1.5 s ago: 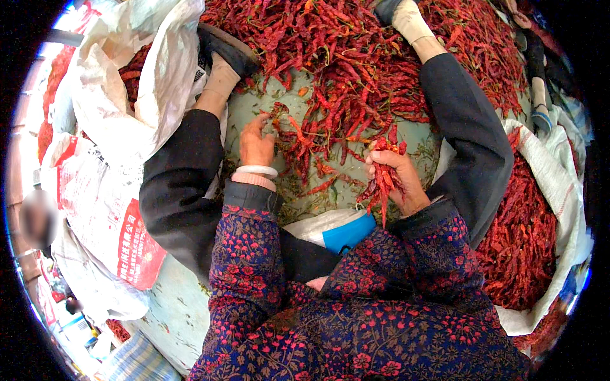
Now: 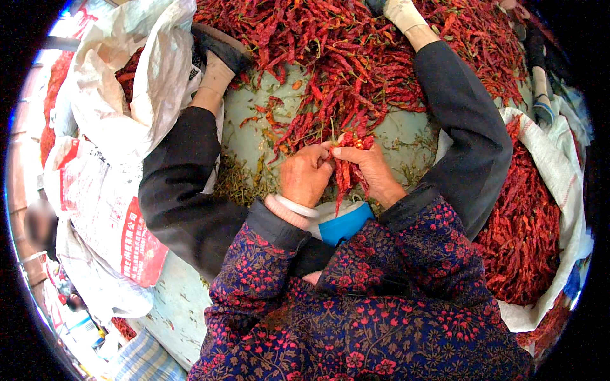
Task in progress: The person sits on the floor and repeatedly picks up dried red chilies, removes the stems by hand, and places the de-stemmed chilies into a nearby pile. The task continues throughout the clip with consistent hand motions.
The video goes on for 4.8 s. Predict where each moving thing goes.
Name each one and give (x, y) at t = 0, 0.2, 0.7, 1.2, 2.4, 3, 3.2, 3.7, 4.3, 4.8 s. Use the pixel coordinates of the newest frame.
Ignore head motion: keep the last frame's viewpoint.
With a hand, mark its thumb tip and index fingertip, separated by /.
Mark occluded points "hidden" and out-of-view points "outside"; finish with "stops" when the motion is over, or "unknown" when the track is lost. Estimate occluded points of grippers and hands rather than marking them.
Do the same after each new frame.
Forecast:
bunch of dried red chilies: (349, 164) (352, 163) (350, 166) (351, 169) (350, 173) (350, 168) (351, 166) (351, 160) (355, 176) (350, 178)
left hand: (325, 162)/(324, 156) (326, 165)/(328, 155) (318, 159)/(322, 151) (315, 161)/(317, 158) (262, 169)/(272, 160) (285, 149)/(289, 140) (280, 147)/(284, 138) (316, 180)/(326, 170) (313, 163)/(328, 146) (309, 180)/(315, 172)
right hand: (338, 150)/(331, 143) (343, 146)/(337, 141) (337, 158)/(335, 154) (335, 161)/(333, 156) (338, 164)/(328, 149) (337, 157)/(334, 152) (340, 154)/(335, 148) (341, 146)/(335, 138) (339, 164)/(333, 158) (332, 173)/(330, 168)

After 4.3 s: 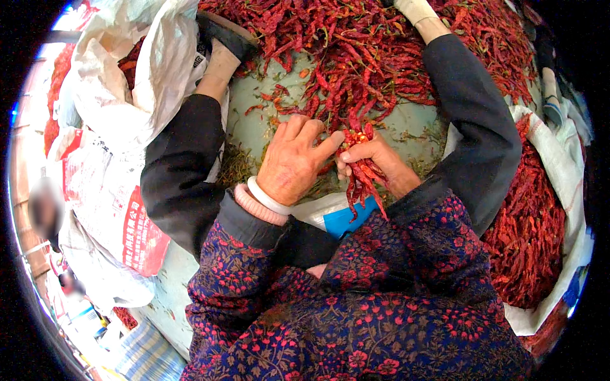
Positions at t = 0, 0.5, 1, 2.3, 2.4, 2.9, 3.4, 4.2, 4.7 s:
bunch of dried red chilies: (362, 167) (356, 169) (337, 199) (359, 157) (361, 156) (358, 152) (345, 145) (346, 155) (347, 171)
slender dried red chili: hidden hidden hidden (312, 109) (312, 110) (299, 116) hidden hidden hidden
left hand: (319, 152)/(335, 136) (315, 170)/(321, 162) (283, 150)/(281, 153) (306, 123)/(299, 122) (304, 122)/(298, 121) (286, 137)/(291, 130) (314, 149)/(313, 144) (307, 151)/(314, 137) (317, 169)/(315, 166)
right hand: (345, 154)/(339, 148) (338, 163)/(336, 158) (323, 203)/(323, 199) (349, 141)/(341, 137) (350, 140)/(342, 137) (349, 133)/(339, 129) (335, 128)/(326, 122) (331, 147)/(329, 139) (331, 166)/(331, 160)

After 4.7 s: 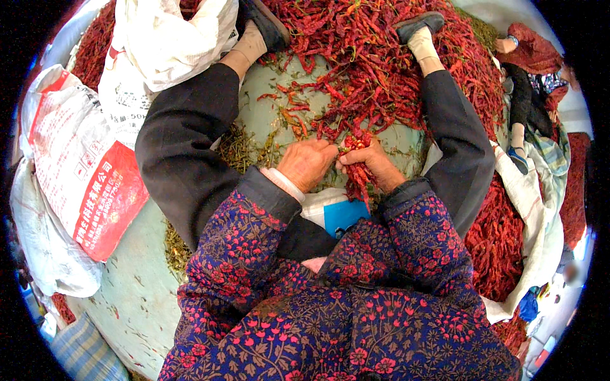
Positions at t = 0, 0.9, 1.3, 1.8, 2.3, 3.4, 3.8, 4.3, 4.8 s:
bunch of dried red chilies: (357, 164) (377, 158) (374, 159) (372, 158) (362, 155) (355, 170) stops
left hand: (329, 160)/(327, 157) (274, 149)/(279, 138) (315, 168)/(328, 159) (305, 145)/(312, 139) (307, 154)/(316, 141) (323, 164)/(336, 149) (318, 153)/(323, 137) (319, 158)/(323, 151) (321, 162)/(318, 159)
right hand: (345, 157)/(343, 153) (368, 146)/(364, 134) (373, 140)/(364, 138) (369, 141)/(362, 136) (349, 160)/(347, 146) (340, 174)/(340, 165) (336, 164)/(336, 159) (339, 166)/(338, 158) (338, 171)/(338, 167)

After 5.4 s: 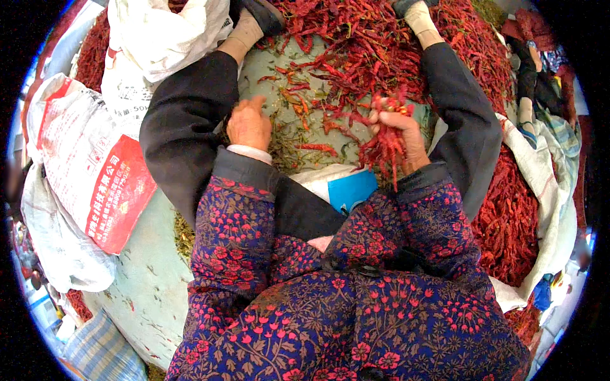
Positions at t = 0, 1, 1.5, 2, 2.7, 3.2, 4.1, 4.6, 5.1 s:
bunch of dried red chilies: (387, 138) (382, 133) (370, 130) (360, 132) (360, 140) (356, 142) (356, 143) (377, 132) (527, 178)
orange-red dried chili: (318, 148) (326, 127) (337, 111) hidden hidden hidden hidden hidden hidden
left hand: (260, 115)/(264, 105) (305, 138)/(313, 133) (310, 136)/(328, 124) (300, 114)/(317, 93) (319, 132)/(329, 123) (322, 137)/(328, 129) (316, 132)/(320, 129) (257, 122)/(263, 111) (270, 128)/(275, 114)
right hand: (381, 115)/(373, 112) (383, 110)/(373, 100) (362, 113)/(352, 104) (354, 123)/(344, 114) (351, 137)/(342, 129) (343, 138)/(338, 129) (341, 142)/(336, 139) (374, 115)/(366, 103) (514, 168)/(524, 155)

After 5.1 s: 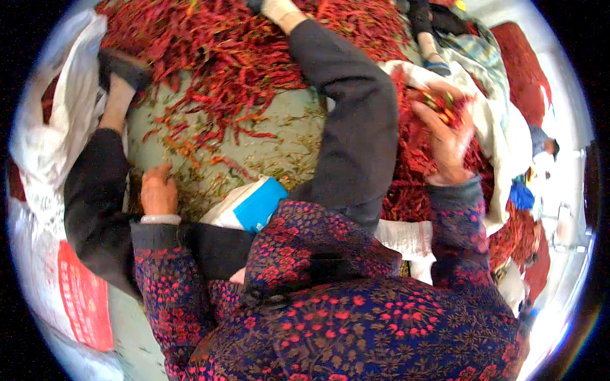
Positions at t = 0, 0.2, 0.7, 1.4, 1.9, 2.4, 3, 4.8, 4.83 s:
dark red dried chili: hidden hidden hidden hidden hidden hidden (212, 78) (230, 168) (229, 169)
left hand: (167, 181)/(166, 165) (169, 181)/(168, 166) (177, 181)/(175, 170) (180, 174)/(181, 165) (191, 172)/(193, 161) (190, 168)/(191, 151) (195, 154)/(198, 134) (216, 172)/(214, 169) (216, 171)/(214, 168)
right hand: (419, 106)/(426, 88) (459, 141)/(465, 129) (473, 152)/(479, 139) (468, 145)/(475, 136) (298, 112)/(300, 111) (233, 109)/(232, 109) (229, 105)/(231, 100) (228, 162)/(236, 172) (228, 162)/(236, 172)

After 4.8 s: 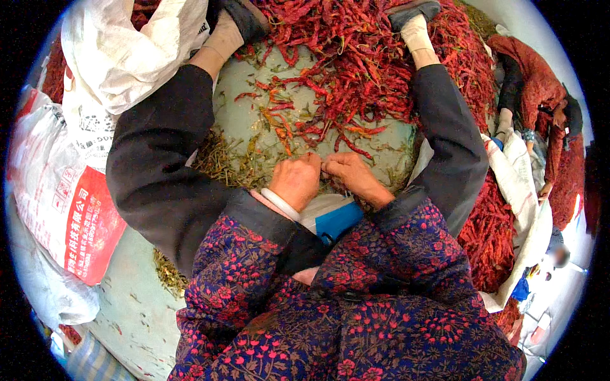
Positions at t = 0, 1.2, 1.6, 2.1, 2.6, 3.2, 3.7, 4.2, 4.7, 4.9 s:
dark red dried chili: (324, 172) (330, 179) (335, 191) (395, 181) hidden hidden hidden hidden hidden hidden
left hand: (311, 169)/(310, 166) (315, 172)/(324, 177) (322, 186)/(328, 193) (278, 180)/(293, 172) (286, 172)/(299, 159) (293, 171)/(302, 158) (297, 143)/(303, 126) (296, 149)/(306, 142) (301, 154)/(311, 150) (306, 152)/(312, 152)
right hand: (325, 165)/(328, 177) (330, 171)/(333, 181) (337, 189)/(340, 198) (387, 135)/(379, 143) (352, 126)/(345, 114) (340, 114)/(329, 103) (335, 127)/(322, 120) (334, 136)/(318, 122) (334, 137)/(318, 124) (336, 139)/(321, 128)

